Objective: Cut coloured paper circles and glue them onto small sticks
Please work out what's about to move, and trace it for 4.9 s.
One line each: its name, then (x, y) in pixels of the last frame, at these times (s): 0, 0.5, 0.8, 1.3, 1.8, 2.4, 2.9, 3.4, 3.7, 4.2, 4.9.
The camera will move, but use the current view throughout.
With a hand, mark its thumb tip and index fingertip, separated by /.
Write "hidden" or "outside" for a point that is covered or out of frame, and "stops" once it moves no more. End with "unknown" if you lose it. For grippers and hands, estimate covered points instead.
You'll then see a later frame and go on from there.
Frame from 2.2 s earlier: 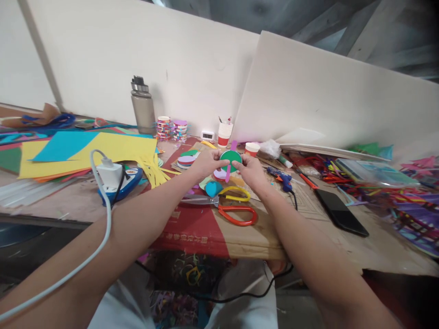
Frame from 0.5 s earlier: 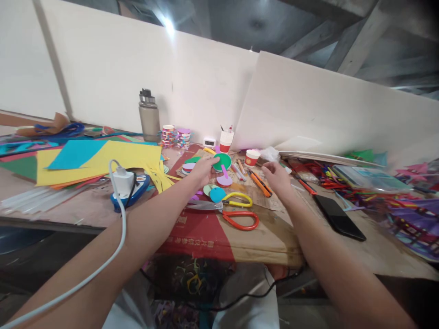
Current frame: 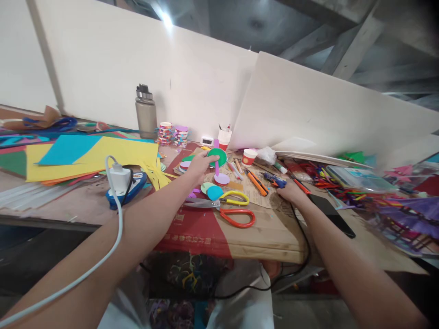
blue hot glue gun: (276, 182) (276, 164) (276, 147) (252, 154) (249, 156) (247, 157) (246, 158) (246, 158) (246, 158) (245, 158) (242, 159)

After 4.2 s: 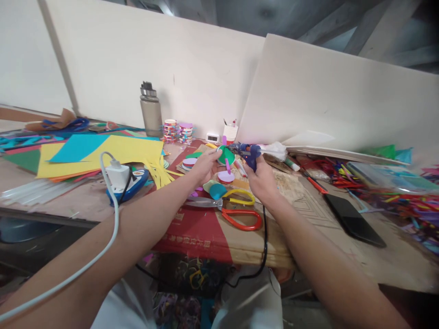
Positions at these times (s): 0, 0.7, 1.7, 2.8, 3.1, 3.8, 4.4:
green paper circle piece with purple stick: (226, 156) (227, 157) (226, 155) (221, 151) stops
left hand: (225, 151)/(226, 154) (222, 146)/(227, 151) (222, 146)/(229, 149) (218, 141)/(222, 146) (215, 140)/(219, 144) (219, 140)/(220, 147) (216, 138)/(218, 146)

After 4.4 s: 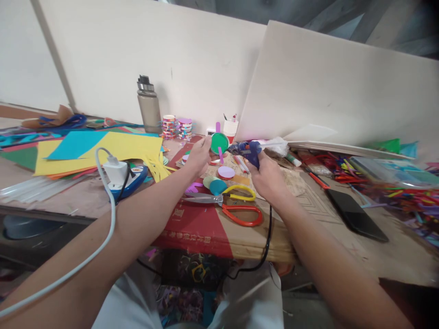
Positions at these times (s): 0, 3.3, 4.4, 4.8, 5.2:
green paper circle piece with purple stick: (219, 143) (230, 145) (230, 148) (229, 156) (234, 156)
lilac paper circle piece: (226, 172) (236, 150) (235, 151) (229, 152) (234, 154)
blue hot glue gun: (249, 150) (296, 175) stops
left hand: (215, 133)/(217, 141) (230, 143)/(233, 149) (233, 148)/(237, 146) (224, 145)/(230, 146) (234, 149)/(236, 151)
right hand: (248, 161)/(248, 154) (230, 155)/(240, 144) (230, 157)/(242, 140) (241, 146)/(240, 158) (237, 153)/(241, 158)

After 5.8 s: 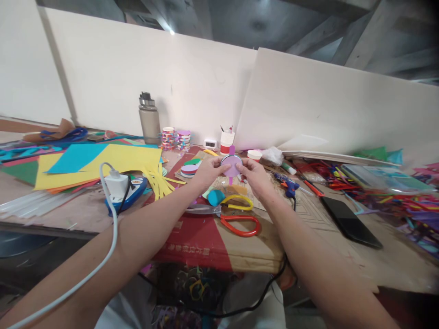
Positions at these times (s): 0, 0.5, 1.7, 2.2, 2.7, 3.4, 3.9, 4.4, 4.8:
green paper circle piece with purple stick: (231, 167) (228, 168) (225, 172) (204, 151) (200, 151) (212, 161) (214, 167) stops
lilac paper circle piece: (231, 166) (228, 166) (224, 173) (204, 149) (199, 148) (212, 159) (215, 166) (216, 168) (218, 169)
white and red pen: hidden hidden hidden (242, 169) (242, 169) (241, 167) (242, 171) (239, 174) (259, 159)
left hand: (236, 166)/(233, 164) (233, 166)/(229, 164) (231, 169)/(228, 167) (205, 141)/(202, 140) (200, 139)/(197, 139) (218, 152)/(214, 151) (222, 159)/(221, 157) (223, 157)/(223, 160) (225, 160)/(224, 159)
right hand: (235, 165)/(236, 166) (233, 166)/(235, 167) (229, 173)/(234, 180) (266, 158)/(263, 159) (247, 174)/(245, 173) (242, 176)/(241, 173) (249, 161)/(249, 163) (237, 171)/(238, 173) (244, 157)/(243, 160)

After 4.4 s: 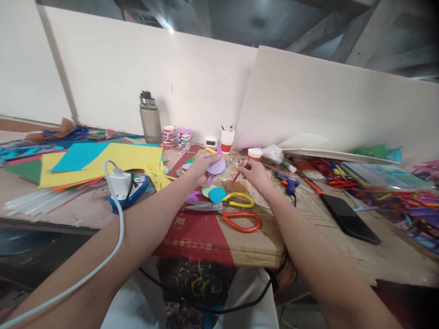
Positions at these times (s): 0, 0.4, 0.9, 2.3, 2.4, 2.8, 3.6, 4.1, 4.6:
green paper circle piece with purple stick: (216, 166) (218, 167) (225, 171) (228, 172) stops
lilac paper circle piece: (217, 165) (218, 167) (226, 171) (230, 173) stops
white and red pen: (239, 172) (260, 157) (256, 167) stops
left hand: (224, 155)/(224, 158) (225, 158)/(225, 157) (235, 162)/(235, 157) (238, 165)/(238, 156) stops
right hand: (237, 169)/(239, 171) (245, 155)/(243, 158) (238, 159)/(240, 160) stops

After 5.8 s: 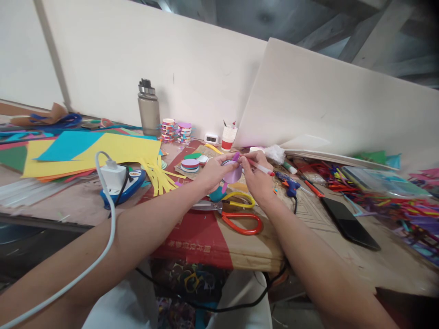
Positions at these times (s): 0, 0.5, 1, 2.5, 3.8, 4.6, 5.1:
green paper circle piece with purple stick: (230, 171) (231, 171) (231, 171) (231, 172) (231, 171) (231, 171) (220, 164)
lilac paper circle piece: (233, 173) (233, 173) (233, 173) (233, 174) (233, 173) (233, 173) (220, 163)
left hand: (242, 164)/(242, 155) (242, 165)/(242, 155) (242, 164)/(242, 155) (242, 165)/(241, 154) (243, 166)/(242, 154) (243, 165)/(241, 153) (224, 158)/(221, 154)

